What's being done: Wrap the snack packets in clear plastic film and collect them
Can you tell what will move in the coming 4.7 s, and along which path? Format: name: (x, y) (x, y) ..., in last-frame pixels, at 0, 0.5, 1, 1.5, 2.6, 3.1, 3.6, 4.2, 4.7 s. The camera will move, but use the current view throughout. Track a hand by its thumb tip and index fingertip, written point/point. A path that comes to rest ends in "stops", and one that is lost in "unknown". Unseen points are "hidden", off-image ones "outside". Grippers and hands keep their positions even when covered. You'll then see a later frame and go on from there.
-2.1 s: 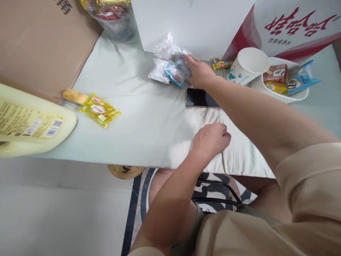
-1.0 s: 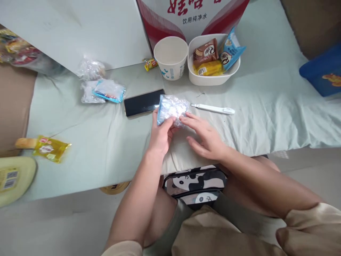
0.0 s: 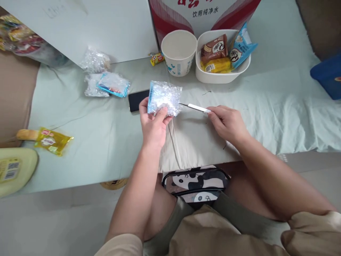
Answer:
light blue puffy snack packet: (161, 98) (185, 114) (191, 124) (196, 122) (195, 126) (197, 129) (210, 102) (229, 60) (229, 60)
clear plastic film sheet: (168, 99) (194, 115) (178, 119) (175, 120) (182, 145) (185, 146) (194, 142) (189, 139) (189, 130)
white utility knife: (204, 110) (222, 102) stops
left hand: (170, 106)/(154, 97) (188, 118)/(181, 109) (176, 112)/(172, 112) (158, 118)/(153, 105) (166, 133)/(169, 129) (167, 122)/(169, 124) (163, 119)/(164, 121) (164, 123)/(164, 111) (174, 135)/(176, 125)
right hand: (209, 112)/(203, 113) (226, 106)/(222, 98) (197, 128)/(193, 110) (230, 110)/(225, 100) (212, 134)/(208, 130) (200, 135)/(192, 121) unknown

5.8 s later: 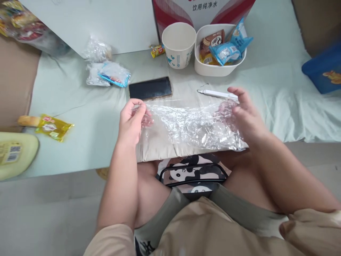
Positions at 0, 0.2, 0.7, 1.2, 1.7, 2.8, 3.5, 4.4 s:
clear plastic film sheet: (192, 127) (187, 124) (185, 135) (183, 121) (193, 120) (186, 130) (183, 112) (194, 113)
left hand: (147, 103)/(144, 108) (148, 104)/(145, 107) (166, 111)/(161, 115) (168, 118)/(165, 102) (186, 122)/(168, 95) (168, 106)/(168, 108) (170, 111)/(169, 107) (189, 120)/(183, 105)
right hand: (226, 107)/(223, 93) (217, 114)/(221, 91) (202, 117)/(198, 101) (191, 118)/(195, 121) (197, 107)/(201, 106) (195, 118)/(197, 101) (199, 106)/(197, 109) (196, 113)/(199, 116)

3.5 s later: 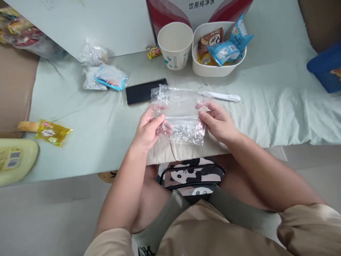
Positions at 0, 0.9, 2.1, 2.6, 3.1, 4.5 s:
clear plastic film sheet: (180, 115) (192, 118) (199, 91) hidden hidden hidden
flat blue biscuit packet: (111, 78) (111, 78) (111, 78) (111, 78) (111, 78) (174, 105)
clear plastic film sheet: (113, 75) (113, 75) (113, 75) (113, 75) (113, 75) (181, 107)
left hand: (167, 115)/(166, 111) (187, 124)/(181, 108) (164, 109)/(166, 116) (169, 108)/(169, 117) (169, 111)/(168, 119) (177, 109)/(174, 102)
right hand: (197, 110)/(196, 112) (194, 118)/(197, 120) (196, 96)/(207, 94) (164, 43)/(168, 37) unknown

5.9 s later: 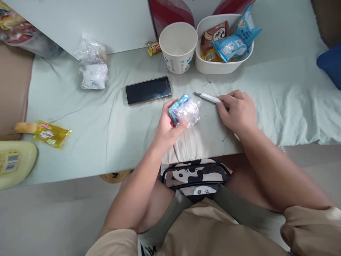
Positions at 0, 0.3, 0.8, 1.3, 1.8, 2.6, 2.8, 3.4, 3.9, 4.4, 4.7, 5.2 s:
flat blue biscuit packet: (182, 111) (178, 112) (186, 122) (191, 111) (196, 110) (194, 116) (194, 116) (197, 120) (232, 89) (210, 39) stops
clear plastic film sheet: (188, 112) (185, 111) (186, 116) (179, 108) (180, 109) (193, 130) (191, 132) (195, 133) (194, 129) (202, 127) (195, 121) (171, 125)
left hand: (187, 120)/(178, 103) (180, 119)/(172, 100) (171, 110)/(172, 117) (161, 109)/(156, 100) (163, 115)/(160, 117) (166, 116)/(162, 114) (173, 120)/(164, 110) (165, 99)/(165, 110) (154, 97)/(153, 109) (154, 100)/(154, 111) (159, 108)/(151, 111) (135, 115)/(130, 116)
right hand: (219, 103)/(215, 100) (215, 109)/(206, 98) (196, 123)/(190, 107) (222, 106)/(218, 104) (226, 123)/(225, 127) (213, 124)/(212, 109) (214, 120)/(221, 92) (196, 126)/(188, 114) (227, 88)/(231, 91) (204, 5)/(210, 25) (202, 111)/(198, 113) (201, 141)/(188, 123)

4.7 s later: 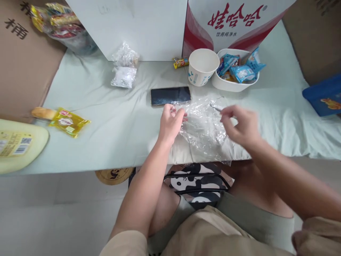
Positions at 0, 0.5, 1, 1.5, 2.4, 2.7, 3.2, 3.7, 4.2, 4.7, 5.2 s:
clear plastic film sheet: (205, 128) (189, 128) (202, 133) (204, 134) (204, 121) (217, 142) (207, 132) (208, 128) (210, 128) (215, 128) (208, 124)
left hand: (182, 109)/(175, 112) (161, 113)/(158, 113) (184, 135)/(186, 121) (177, 123)/(176, 124) (175, 111)/(162, 101) (183, 116)/(174, 106) (183, 98)/(193, 108) (200, 115)/(196, 114) (205, 124)/(204, 122) (199, 129)/(198, 130) (201, 121)/(194, 108)
right hand: (224, 115)/(220, 116) (214, 145)/(203, 127) (220, 129)/(215, 126) (231, 124)/(233, 127) (241, 120)/(238, 106) (252, 108)/(240, 114) (215, 123)/(214, 129) (220, 121)/(211, 114) (222, 124)/(209, 114) (233, 126)/(229, 130) (221, 123)/(224, 105)

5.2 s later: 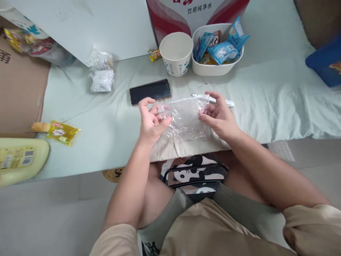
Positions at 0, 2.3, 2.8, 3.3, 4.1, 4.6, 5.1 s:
clear plastic film sheet: (184, 119) (179, 40) hidden hidden hidden hidden hidden
film-wrapped white and brown snack packet: (102, 80) (102, 80) (102, 80) (102, 86) (182, 97) (176, 97) (182, 111)
white utility knife: (214, 100) (214, 100) (214, 100) (214, 100) (214, 100) (203, 99) (212, 98)
left hand: (172, 117)/(166, 104) (165, 105)/(166, 109) (167, 112)/(166, 119) (179, 121)/(174, 124) (185, 104)/(180, 97) (186, 106)/(168, 88) (184, 114)/(170, 100)
right hand: (196, 116)/(202, 95) (181, 56)/(182, 54) unknown

